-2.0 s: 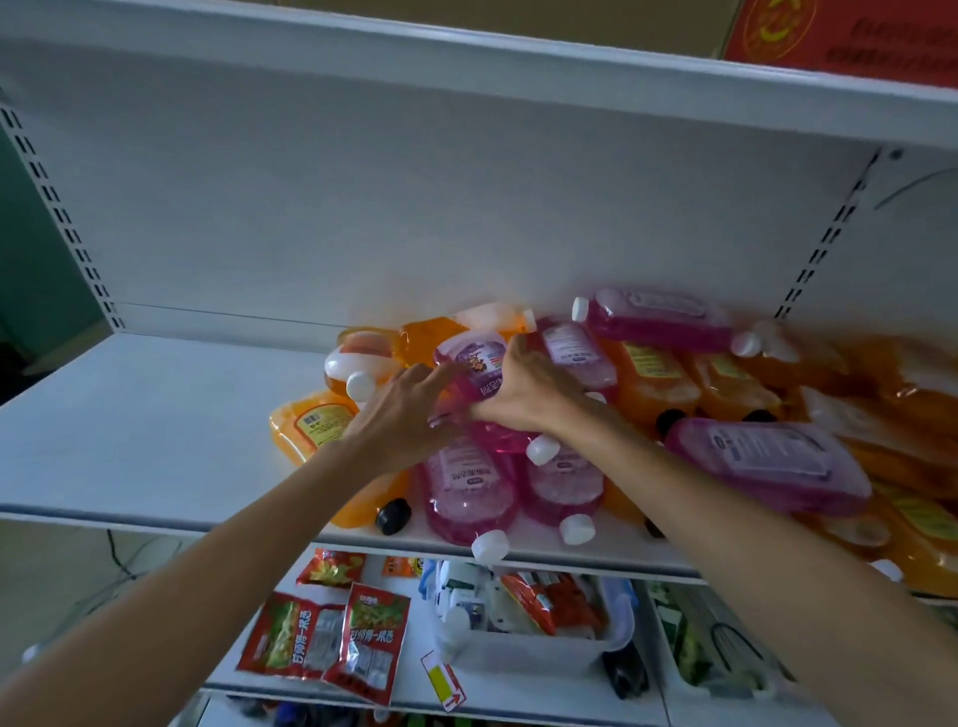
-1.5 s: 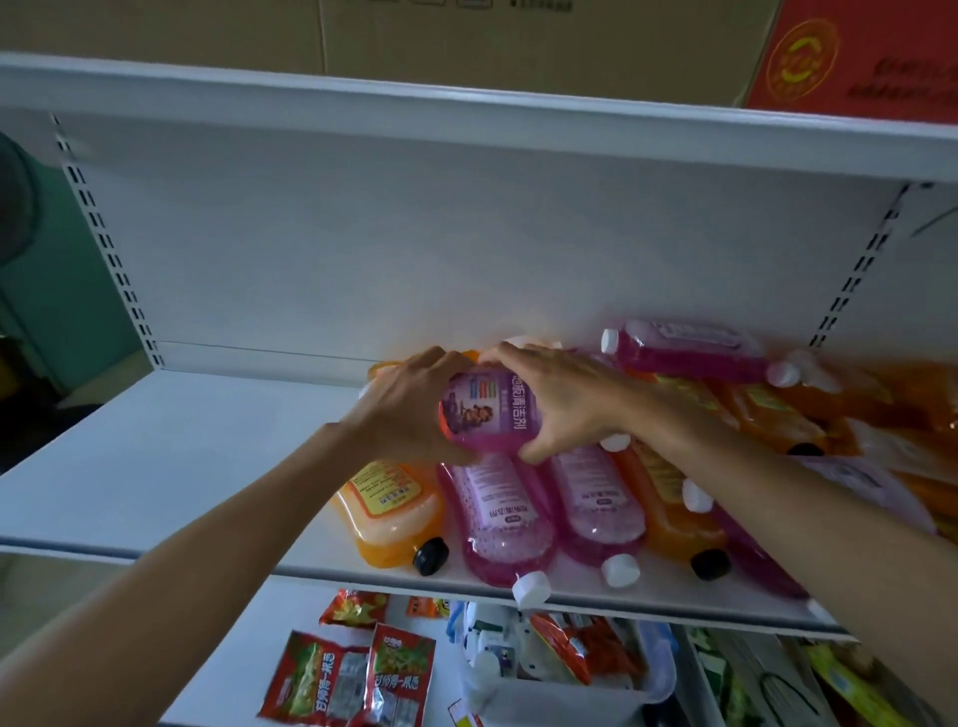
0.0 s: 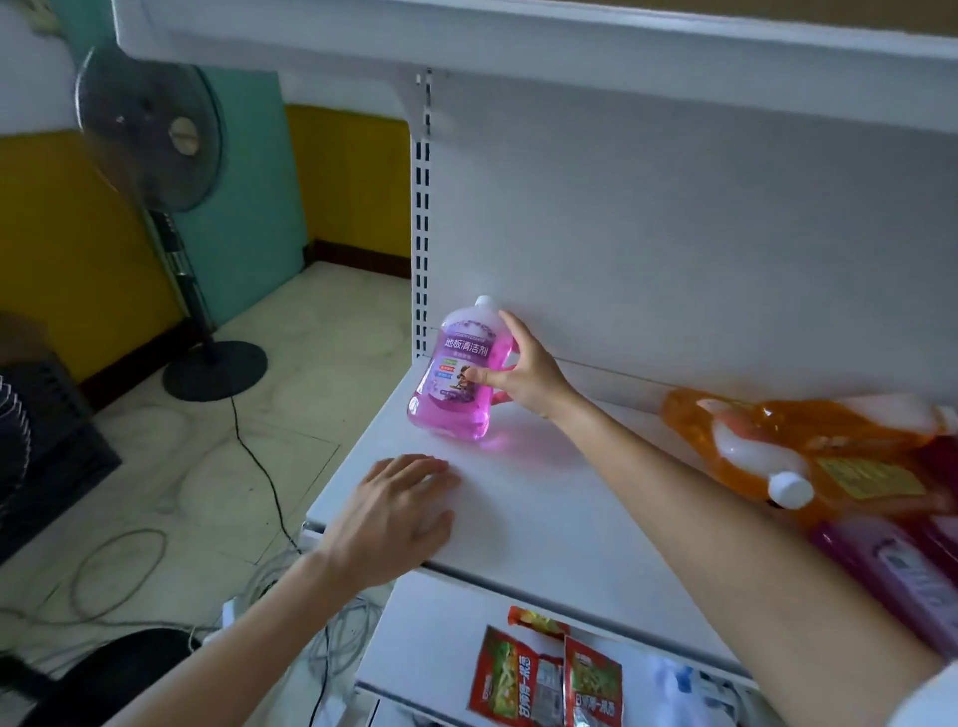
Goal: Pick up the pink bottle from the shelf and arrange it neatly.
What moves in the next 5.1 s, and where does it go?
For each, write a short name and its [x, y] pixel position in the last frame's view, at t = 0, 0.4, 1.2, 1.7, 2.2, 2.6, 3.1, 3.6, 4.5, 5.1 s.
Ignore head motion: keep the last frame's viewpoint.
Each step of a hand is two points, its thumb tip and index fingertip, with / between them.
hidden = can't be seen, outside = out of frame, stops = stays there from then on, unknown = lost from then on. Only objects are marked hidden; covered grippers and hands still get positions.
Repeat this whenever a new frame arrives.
pink floor cleaner bottle: [464, 372] [430, 394] [429, 384] stops
pink floor cleaner bottle: outside outside outside outside outside outside [711, 392] [560, 416] [511, 412] [512, 412]
left hand: [447, 517]/[452, 491] [449, 515]/[454, 489] outside outside outside/[957, 451] outside/[938, 341] [729, 469]/[668, 359] [537, 499]/[522, 426] [511, 518]/[522, 500] [796, 557]/[803, 532]
right hand: [464, 376]/[498, 312] [445, 377]/[458, 354] outside outside outside outside [721, 399]/[732, 316] [555, 421]/[578, 343] [514, 401]/[533, 375] [810, 391]/[820, 352]

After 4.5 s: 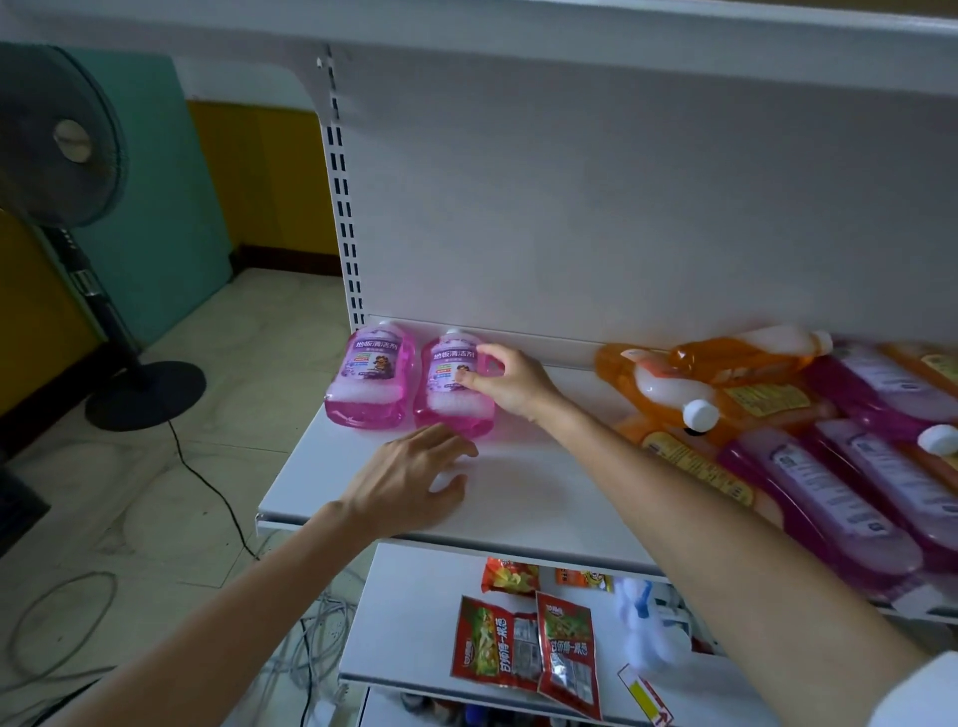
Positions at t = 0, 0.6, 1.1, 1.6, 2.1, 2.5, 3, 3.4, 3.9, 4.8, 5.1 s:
pink floor cleaner bottle: [889, 390] [889, 390] [889, 390] [887, 388] [957, 393] [948, 387] [789, 332] [661, 319] [565, 360] [534, 390] [532, 389]
orange bottle with white cap: [656, 387] [656, 387] [656, 387] [656, 387] [656, 387] [656, 387] [656, 387] [656, 387] [656, 387] [656, 387] [634, 366]
left hand: [462, 478]/[472, 461] [707, 469]/[713, 448] [851, 471]/[849, 446] [854, 471]/[850, 463] [947, 453]/[897, 359] outside/[935, 331] [829, 362]/[761, 291] [659, 420]/[630, 289] [549, 463]/[559, 429] [568, 457]/[579, 435] [599, 434]/[603, 414]
right hand: [456, 372]/[472, 347] [709, 328]/[715, 293] [902, 438]/[909, 384] [911, 426]/[913, 367] outside outside [805, 335]/[858, 254] [678, 305]/[709, 239] [562, 346]/[585, 292] [547, 365]/[542, 340] [619, 376]/[632, 344]

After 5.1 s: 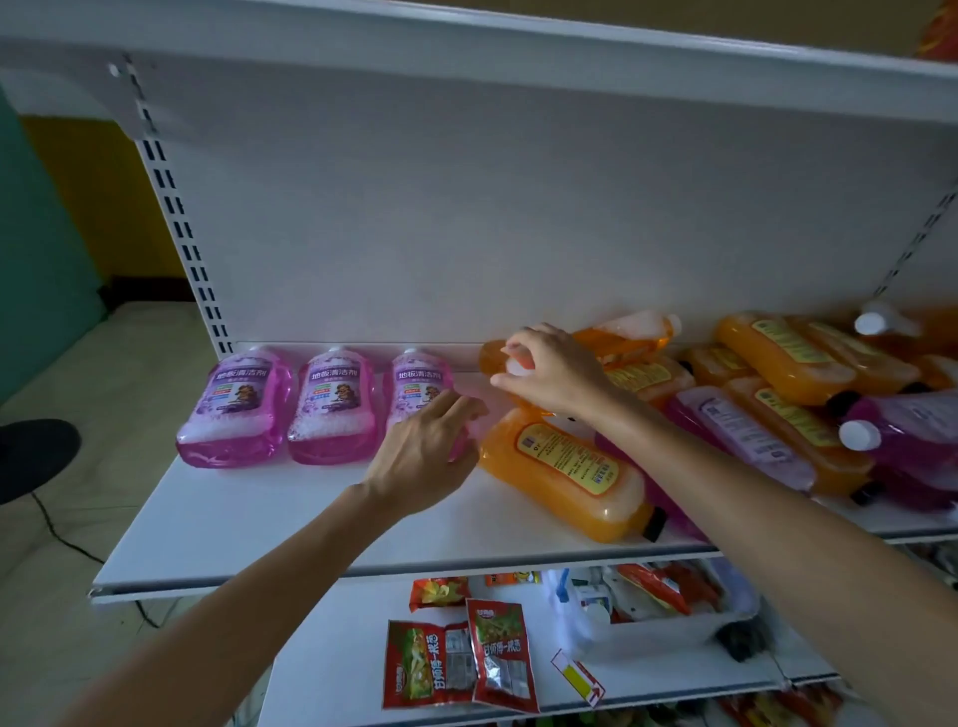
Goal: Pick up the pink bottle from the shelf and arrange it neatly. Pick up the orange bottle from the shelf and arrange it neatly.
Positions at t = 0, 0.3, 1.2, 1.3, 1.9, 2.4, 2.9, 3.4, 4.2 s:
orange bottle with white cap: [513, 361] [525, 371] [872, 381] outside outside outside outside outside outside
left hand: [475, 434]/[481, 413] [485, 427]/[495, 405] [870, 408]/[801, 328] outside/[892, 367] outside outside outside outside outside
right hand: [493, 373]/[505, 341] [522, 402]/[538, 350] outside/[947, 339] outside outside outside outside outside outside

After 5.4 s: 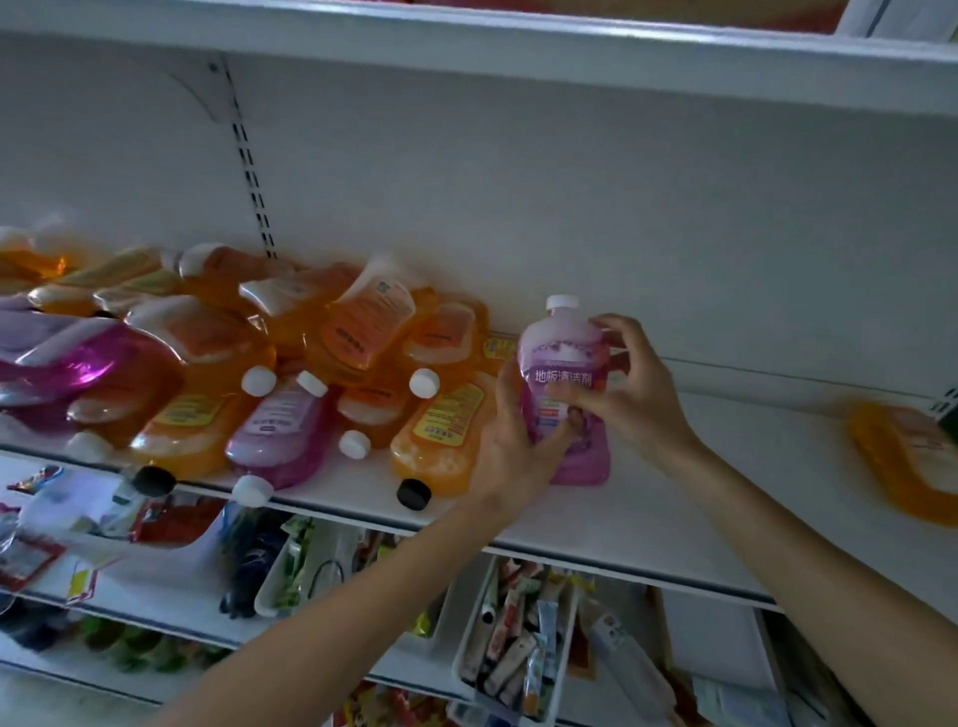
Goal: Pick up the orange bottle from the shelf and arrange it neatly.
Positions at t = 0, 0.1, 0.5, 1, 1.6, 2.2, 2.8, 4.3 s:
pink floor cleaner bottle: [564, 393] [541, 370] [223, 304] outside outside outside outside outside
left hand: [574, 416]/[522, 352] [554, 408]/[497, 324] [235, 358]/[154, 262] outside outside outside outside outside
right hand: [543, 388]/[585, 325] [516, 352]/[564, 297] [195, 286]/[253, 222] outside outside outside outside outside

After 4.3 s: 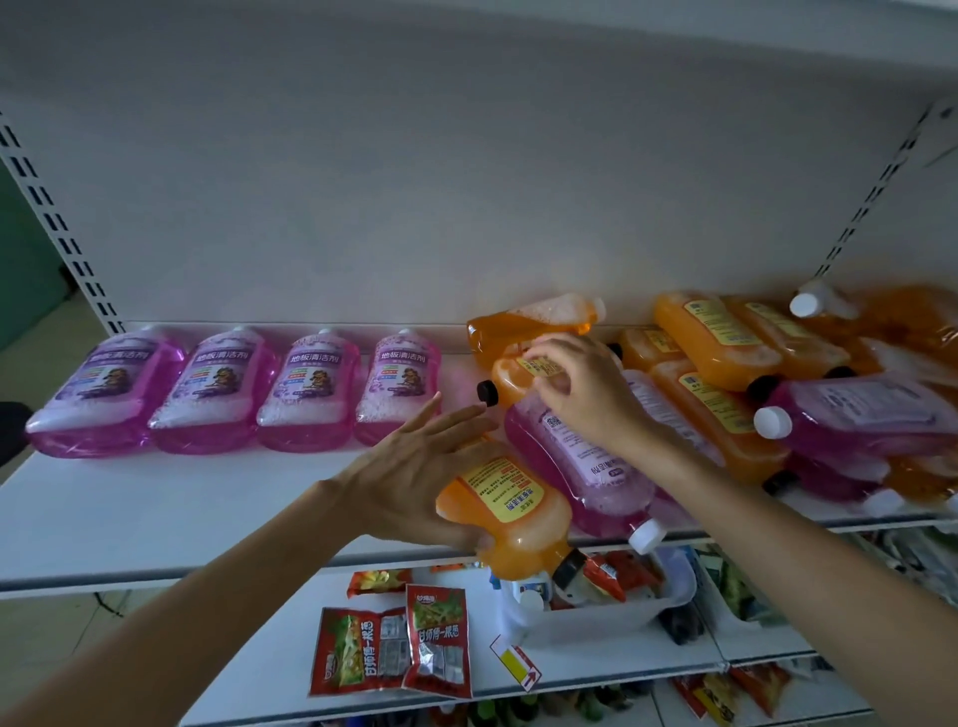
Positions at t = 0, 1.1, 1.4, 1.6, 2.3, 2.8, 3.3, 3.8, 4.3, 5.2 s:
orange bottle with black cap: [506, 507] [496, 465] stops
orange bottle with white cap: [533, 325] [521, 308] [623, 311] [755, 312] outside outside outside outside outside outside
left hand: [494, 528]/[513, 442] [512, 357]/[470, 273] [627, 350]/[605, 285] [806, 356]/[771, 303] outside outside outside outside outside outside
right hand: [537, 375]/[524, 353] [523, 281]/[548, 202] [663, 261]/[713, 217] [846, 274]/[875, 205] outside outside outside outside outside outside

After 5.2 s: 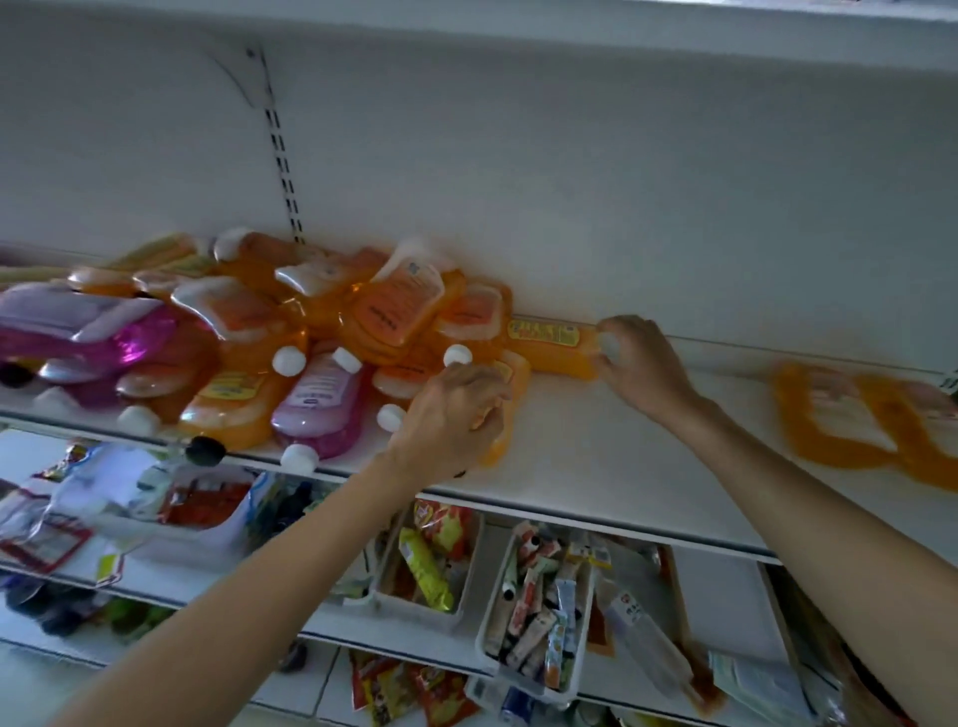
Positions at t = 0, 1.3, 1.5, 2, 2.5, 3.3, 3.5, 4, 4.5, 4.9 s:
orange bottle with white cap: [394, 304] [364, 306] [375, 320] [530, 351] [651, 431] [730, 411] [733, 407] [749, 403] stops
left hand: [496, 416]/[501, 408] [353, 357]/[313, 304] [390, 388]/[334, 289] [560, 449]/[493, 334] [652, 523]/[619, 392] [610, 471]/[595, 443] [606, 470]/[593, 443] [607, 472]/[595, 445] [568, 460]/[572, 450] [412, 395]/[422, 385]
right hand: [593, 357]/[598, 328] [357, 354]/[357, 244] [378, 364]/[362, 263] [511, 367]/[572, 254] [630, 437]/[691, 362] [728, 390]/[739, 365] [690, 406]/[730, 365] [724, 397]/[727, 386] [610, 374]/[604, 338] [461, 365]/[440, 315]

